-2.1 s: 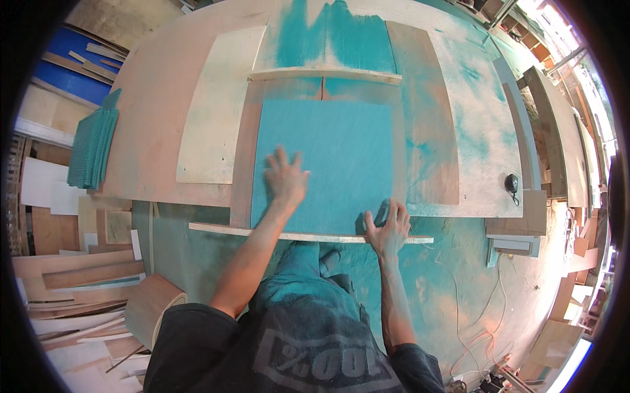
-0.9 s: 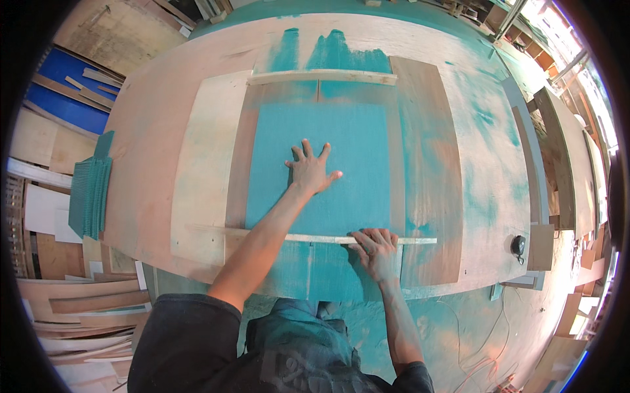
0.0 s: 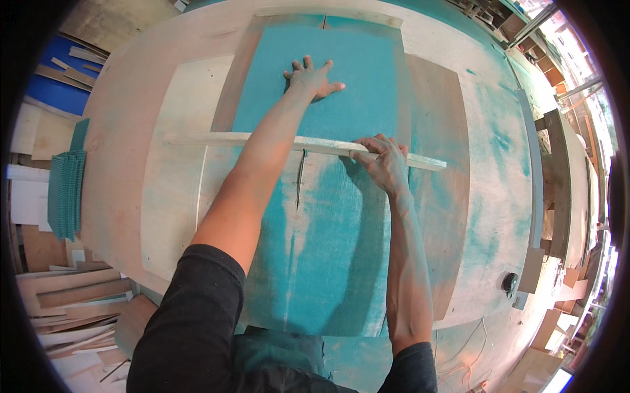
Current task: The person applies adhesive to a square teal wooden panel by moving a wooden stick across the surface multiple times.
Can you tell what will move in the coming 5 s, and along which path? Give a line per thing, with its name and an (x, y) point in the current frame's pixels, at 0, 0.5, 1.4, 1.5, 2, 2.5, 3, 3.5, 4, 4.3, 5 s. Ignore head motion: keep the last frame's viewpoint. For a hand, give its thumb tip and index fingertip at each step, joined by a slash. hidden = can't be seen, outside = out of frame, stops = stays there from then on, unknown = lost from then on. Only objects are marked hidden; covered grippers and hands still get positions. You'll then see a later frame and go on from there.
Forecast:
square teal panel: (318, 81) (308, 159) (297, 262) (299, 269) (301, 274) (302, 273) (302, 275) (301, 269) (303, 251) (309, 217) (322, 101)
wooden sled with stick fence: (310, 144) (284, 253) (272, 348) (279, 350) (279, 350) (279, 350) (279, 350) (279, 350) (283, 336) (287, 307) (307, 173)
left hand: (344, 87)/(329, 60) (333, 173)/(318, 135) (304, 278)/(288, 245) (281, 273)/(256, 246) (252, 281)/(224, 264) (254, 281)/(225, 264) (251, 285)/(225, 269) (309, 282)/(294, 252) (320, 266)/(306, 231) (323, 232)/(311, 195) (338, 111)/(326, 83)
right hand: (354, 154)/(358, 147) (341, 262)/(346, 250) (333, 340)/(343, 330) (349, 326)/(365, 316) (355, 325)/(376, 313) (358, 326)/(378, 315) (356, 329)/(374, 320) (337, 342)/(357, 330) (313, 338)/(320, 330) (317, 312)/(327, 302) (332, 184)/(345, 175)

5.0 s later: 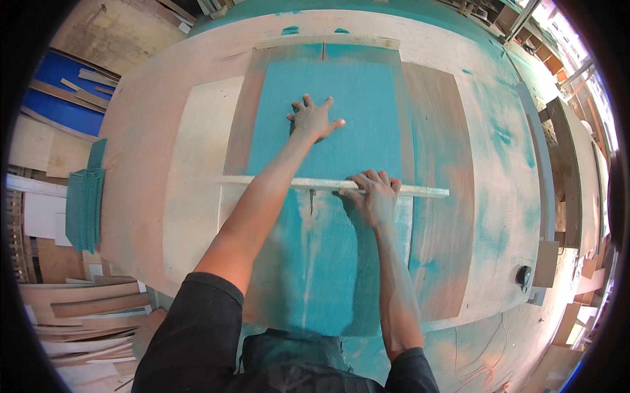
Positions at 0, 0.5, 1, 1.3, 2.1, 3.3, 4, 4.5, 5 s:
square teal panel: (327, 116) (325, 94) (321, 200) (321, 255) (317, 280) (321, 286) (323, 259) (324, 218) (329, 142)
wooden sled with stick fence: (318, 184) (319, 156) (303, 282) (301, 331) (300, 341) (300, 341) (303, 329) (306, 295) (314, 215)
left hand: (343, 125)/(329, 99) (342, 105)/(328, 81) (339, 216)/(326, 182) (337, 274)/(324, 241) (285, 287)/(249, 266) (290, 293)/(267, 270) (329, 280)/(328, 252) (333, 238)/(331, 209) (337, 158)/(333, 133)
right hand: (341, 192)/(353, 183) (343, 166)/(355, 156) (338, 293)/(349, 283) (333, 342)/(344, 334) (368, 326)/(393, 314) (367, 332)/(393, 321) (334, 343)/(349, 333) (339, 307)/(355, 296) (345, 226)/(363, 214)

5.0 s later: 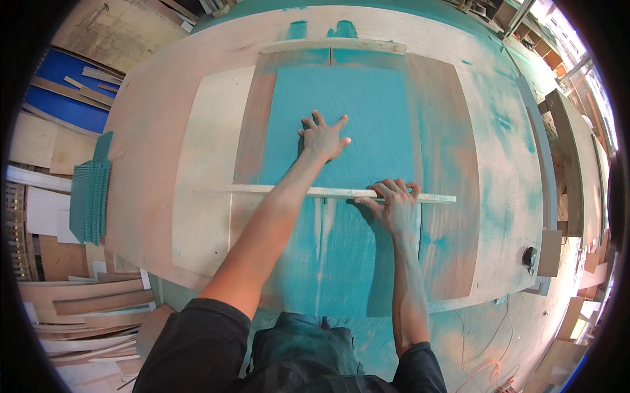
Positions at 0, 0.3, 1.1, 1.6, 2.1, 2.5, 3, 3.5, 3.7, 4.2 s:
square teal panel: (339, 124) (340, 83) (337, 180) (334, 252) (333, 258) (335, 257) (335, 261) (334, 259) (334, 261) (335, 256)
wooden sled with stick fence: (326, 192) (326, 139) (317, 266) (311, 334) stops
left hand: (346, 139)/(342, 116) (347, 99)/(342, 79) (345, 205)/(342, 175) (341, 277)/(339, 251) (291, 268)/(264, 250) (295, 268)/(266, 249) (296, 271)/(267, 252) (295, 269)/(266, 251) (295, 273)/(266, 255) (333, 267)/(319, 241)
right hand: (356, 200)/(373, 190) (358, 145)/(373, 139) (354, 272)/(370, 262) (346, 336)/(361, 327) (392, 301)/(408, 294) (399, 302)/(409, 293) (401, 304)/(410, 298) (400, 302)/(410, 295) (399, 306)/(407, 300) (378, 318)/(393, 306)

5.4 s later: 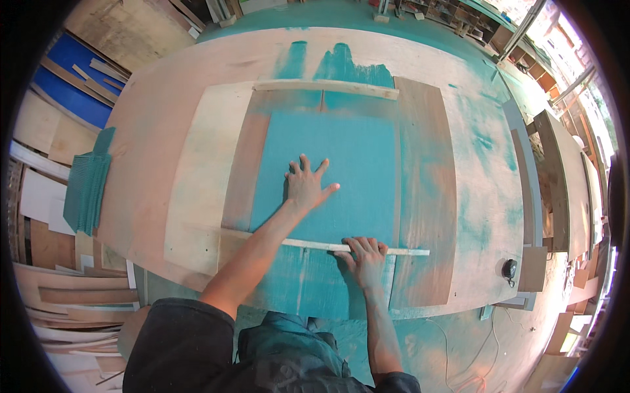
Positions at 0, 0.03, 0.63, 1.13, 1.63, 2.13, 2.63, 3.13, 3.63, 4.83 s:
square teal panel: (328, 176) (327, 172) (330, 108) (332, 106) (326, 172) (320, 236) (322, 261) stops
wooden sled with stick fence: (309, 245) (308, 240) (316, 157) (317, 155) (301, 244) (291, 316) (292, 332) stops
left hand: (336, 188)/(325, 160) (336, 184)/(325, 156) (343, 116)/(331, 96) (343, 116)/(332, 95) (339, 186)/(326, 158) (331, 255)/(320, 225) (295, 267)/(278, 243) (276, 270)/(258, 250) (279, 275)/(259, 255) (273, 278)/(257, 258)
right hand: (337, 254)/(348, 242) (338, 249)/(348, 237) (344, 165)/(354, 156) (346, 164)/(355, 158) (336, 252)/(348, 242) (328, 321)/(340, 309) (350, 320)/(364, 310) (365, 309)/(391, 298) (365, 313)/(391, 303) (365, 312)/(387, 307)

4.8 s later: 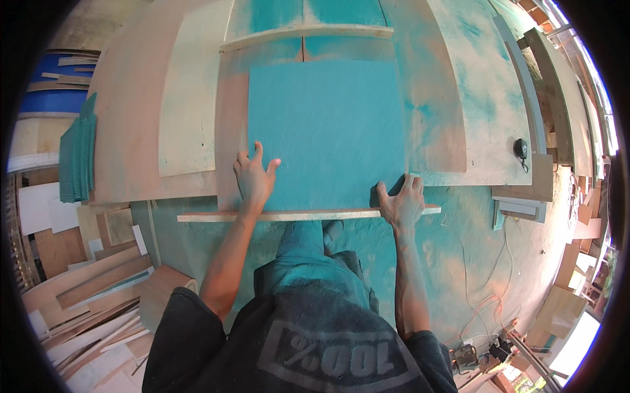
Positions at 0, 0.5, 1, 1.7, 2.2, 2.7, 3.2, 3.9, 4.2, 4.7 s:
square teal panel: (327, 133) (326, 131) (327, 114) (322, 45) (319, 6) (317, 10) (324, 80) (324, 132) (324, 133) (328, 134)
wooden sled with stick fence: (309, 215) (308, 214) (307, 194) (309, 92) (307, 35) (306, 44) (305, 152) (302, 218) stops
left hand: (278, 162)/(257, 144) (332, 140)/(316, 109) (333, 122)/(318, 91) (324, 45)/(311, 25) (323, 6)/outside (324, 12)/outside (331, 86)/(314, 62) (321, 144)/(299, 115) (278, 155)/(252, 138) (282, 153)/(261, 139)
right hand: (383, 184)/(406, 178) (363, 208)/(374, 193) (340, 196)/(345, 188) (333, 91)/(339, 87) (331, 33)/(335, 32) (332, 45)/(336, 42) (340, 154)/(345, 144) (370, 197)/(386, 188) (388, 182)/(407, 174) (393, 183)/(409, 173)

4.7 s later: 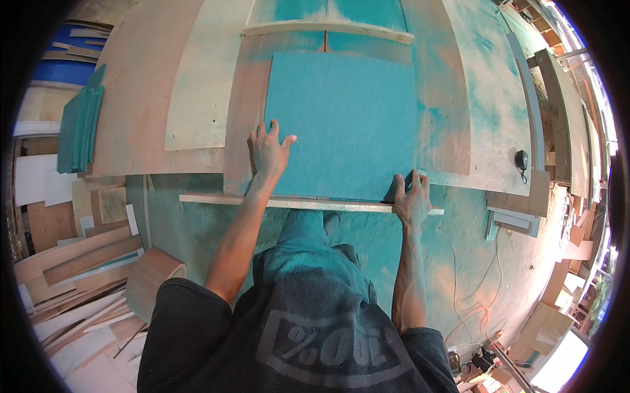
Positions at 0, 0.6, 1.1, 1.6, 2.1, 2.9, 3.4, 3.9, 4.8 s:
square teal panel: (341, 124) (342, 124) (342, 124) (343, 123) (344, 93) (344, 28) outside (339, 12) (342, 122)
wooden sled with stick fence: (312, 204) (312, 204) (312, 204) (312, 206) (316, 164) (326, 69) (330, 24) (322, 46) (311, 200)
left hand: (293, 138)/(273, 122) (294, 142)/(272, 126) (295, 145)/(272, 128) (347, 141)/(329, 109) (346, 106)/(330, 76) (346, 34)/(332, 15) (346, 1)/outside (347, 19)/(332, 2) (345, 138)/(330, 104)
right hand: (399, 177)/(415, 170) (400, 176)/(417, 174) (397, 176)/(415, 177) (355, 215)/(363, 191) (357, 175)/(363, 152) (357, 79)/(364, 67) (356, 34)/(361, 26) (358, 59)/(363, 49) (354, 207)/(360, 191)

